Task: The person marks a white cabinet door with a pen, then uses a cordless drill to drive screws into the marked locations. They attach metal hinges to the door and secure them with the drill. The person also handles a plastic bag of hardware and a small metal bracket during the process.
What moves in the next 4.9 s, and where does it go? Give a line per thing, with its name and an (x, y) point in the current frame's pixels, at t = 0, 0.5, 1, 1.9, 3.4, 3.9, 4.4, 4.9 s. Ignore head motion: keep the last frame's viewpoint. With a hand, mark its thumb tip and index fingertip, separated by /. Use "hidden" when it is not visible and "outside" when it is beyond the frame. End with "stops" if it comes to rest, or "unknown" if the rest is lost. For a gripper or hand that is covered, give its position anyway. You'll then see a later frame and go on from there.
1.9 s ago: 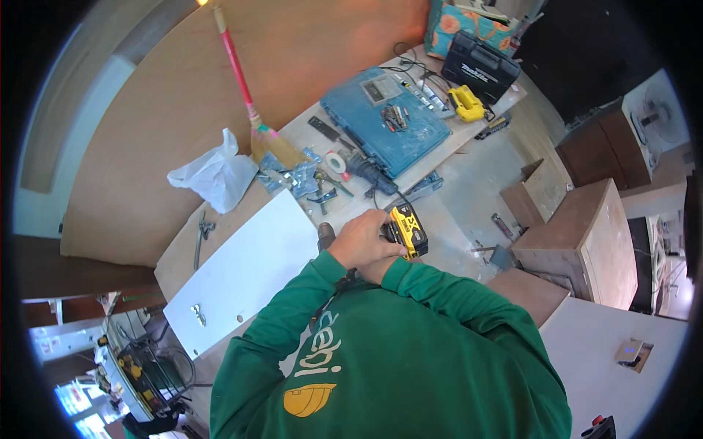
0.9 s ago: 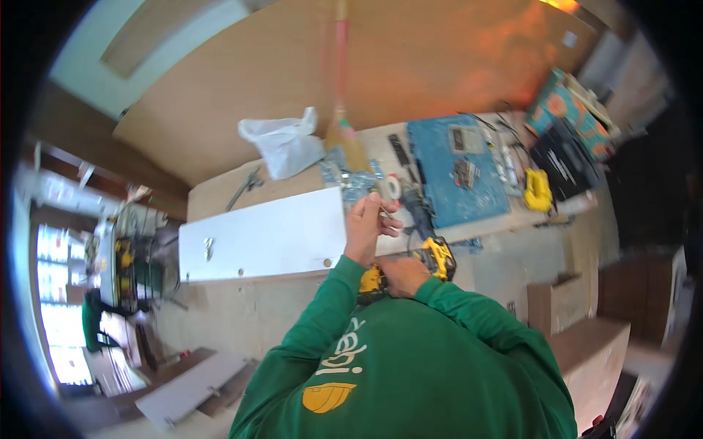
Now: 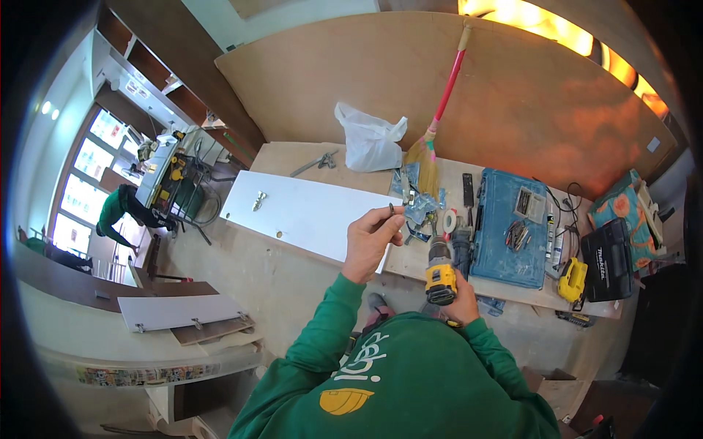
yellow and black cordless drill: (440, 277) (470, 274) (467, 276) (453, 301) (455, 307) (454, 305) (451, 305) (457, 292)
metal screwdriver bit: (391, 209) (378, 202) (383, 208) (424, 241) hidden (427, 239) hidden hidden
left hand: (400, 220)/(401, 210) (386, 210)/(391, 203) (385, 212)/(395, 206) (414, 230)/(418, 221) (426, 234)/(440, 246) (420, 233)/(441, 241) (450, 239)/(454, 231) (429, 249)/(438, 238)
right hand: (434, 296)/(444, 271) (450, 288)/(463, 276) (448, 291)/(461, 276) (449, 314)/(459, 280) (454, 304)/(458, 283) (456, 301)/(457, 280) (452, 298)/(450, 277) (457, 292)/(455, 269)

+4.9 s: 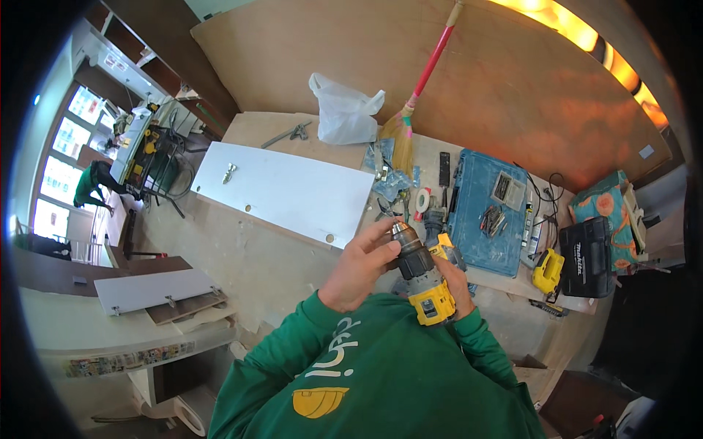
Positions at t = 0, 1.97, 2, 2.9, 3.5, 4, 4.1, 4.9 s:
yellow and black cordless drill: (424, 281) (413, 291) (412, 291) (398, 309) (385, 288) (333, 228) (333, 234) (364, 299)
metal screwdriver bit: hidden (381, 207) (381, 206) hidden hidden (308, 193) (316, 198) (359, 268)
left hand: (394, 236)/(405, 223) (392, 218)/(399, 222) (393, 218)/(399, 223) (346, 308)/(373, 278) (352, 265)/(354, 250) (315, 195)/(311, 182) (307, 195)/(304, 183) (284, 162)/(284, 162)
right hand: (425, 279)/(424, 255) (414, 290)/(413, 264) (413, 290)/(412, 264) (409, 321)/(388, 285) (390, 297)/(382, 260) (329, 243)/(338, 214) (333, 248)/(340, 221) (376, 295)/(371, 295)

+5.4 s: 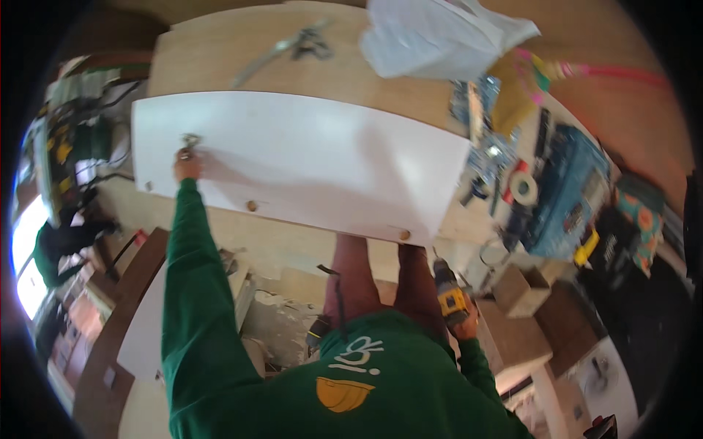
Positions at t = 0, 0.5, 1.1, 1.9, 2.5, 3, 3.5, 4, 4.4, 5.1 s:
yellow and black cordless drill: (451, 296) (453, 299) (472, 305) (453, 292) (435, 302) (443, 309) (443, 294) (433, 281) (431, 277) (425, 274)
metal screwdriver bit: (435, 252) (436, 252) (455, 265) (434, 247) (419, 255) (421, 268) (419, 257) hidden hidden hidden
metal cabinet hinge: (188, 147) (371, 227) (401, 236) stops
left hand: (204, 147)/(199, 145) (364, 238)/(360, 235) (398, 244)/(393, 226) (376, 183)/(368, 172) (352, 89)/(351, 84) (411, 255)/(415, 255) (409, 244)/(414, 242) (411, 234)/(419, 237) stops
right hand: (464, 303)/(457, 296) (454, 307)/(459, 289) (470, 315)/(478, 293) (451, 305)/(458, 286) (433, 318)/(444, 291) (444, 317)/(450, 290) (447, 304)/(450, 280) (437, 294)/(442, 268) (432, 292)/(439, 268) (428, 292)/(439, 275)

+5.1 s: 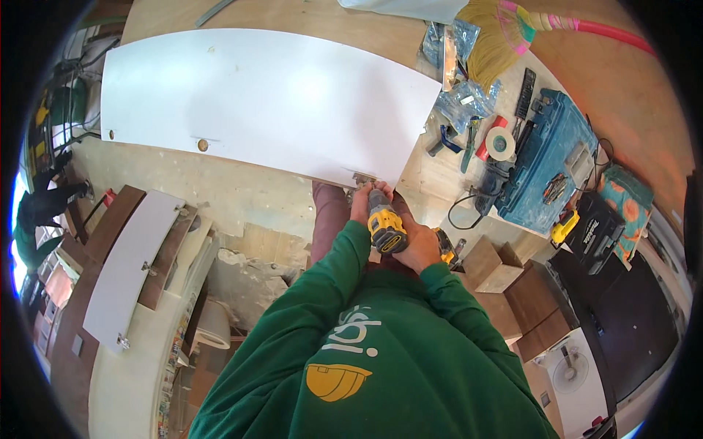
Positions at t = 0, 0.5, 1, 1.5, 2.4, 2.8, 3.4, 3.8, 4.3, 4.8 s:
yellow and black cordless drill: (386, 225) (385, 225) (386, 224) (387, 224) (392, 217) (388, 224) (376, 264) (387, 257) (384, 256) (367, 231)
left hand: (368, 182)/(380, 185) (368, 182)/(381, 186) (368, 183)/(383, 185) (370, 183)/(382, 187) (360, 194)/(350, 189) (311, 97)/(307, 102) outside (350, 182)/(353, 181) (352, 193)/(358, 195) (354, 178)/(364, 180)
right hand: (388, 245)/(401, 226) (389, 244)/(401, 224) (391, 245)/(402, 224) (393, 242)/(403, 222) (405, 233)/(409, 210) (404, 227)/(404, 212) (393, 275)/(390, 253) (405, 264)/(401, 240) (396, 265)/(396, 242) (370, 249)/(381, 225)

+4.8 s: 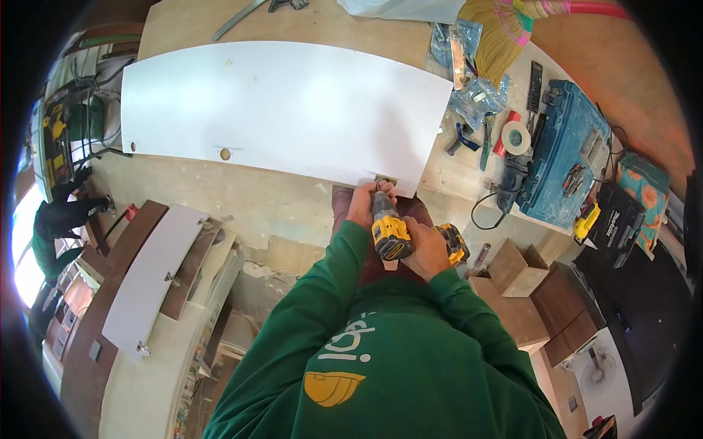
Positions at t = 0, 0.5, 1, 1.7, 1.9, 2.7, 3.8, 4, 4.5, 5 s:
yellow and black cordless drill: (391, 232) (391, 218) (397, 222) (400, 218) (400, 218) (401, 217) (381, 133) (368, 115) (357, 98) (359, 84)
metal screwdriver bit: hidden hidden hidden hidden hidden hidden (335, 43) (330, 29) (304, 15) (305, 5)
left hand: (376, 182)/(386, 183) (369, 183)/(376, 187) (376, 204)/(379, 201) (375, 202)/(379, 200) (374, 202)/(378, 200) (373, 201)/(380, 198) (347, 122)/(325, 124) (343, 102)/(321, 102) (350, 87)/(329, 92) (353, 88)/(332, 97)
right hand: (395, 250)/(405, 225) (397, 242)/(406, 221) (391, 253)/(402, 225) (390, 248)/(402, 222) (391, 248)/(402, 222) (399, 236)/(405, 218) (354, 165)/(345, 124) (347, 146)/(340, 104) outside (385, 30)/(381, 21)

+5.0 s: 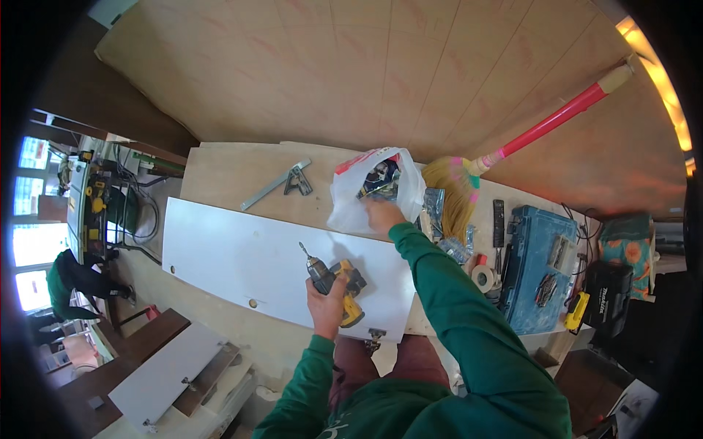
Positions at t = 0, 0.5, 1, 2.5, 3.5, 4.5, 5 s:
white plastic bag: (377, 191) (374, 185) (387, 191) (395, 186) stops
blue hinge packet: (381, 179) (369, 180) (382, 226) (397, 398) outside outside (360, 417)
green-handled snips: (459, 287) (459, 287) (459, 287) (459, 287) (459, 287) (446, 270) (475, 271)
left hand: (342, 277)/(330, 279) (342, 280)/(331, 281) (338, 276)/(328, 277) (394, 382)/(400, 371) outside/(433, 419) outside (334, 423)/(342, 407)
right hand: (370, 210)/(366, 201) (388, 180)/(384, 171) (386, 241)/(389, 234) (427, 396)/(425, 390) outside (441, 289)/(452, 280) (477, 289)/(484, 286)

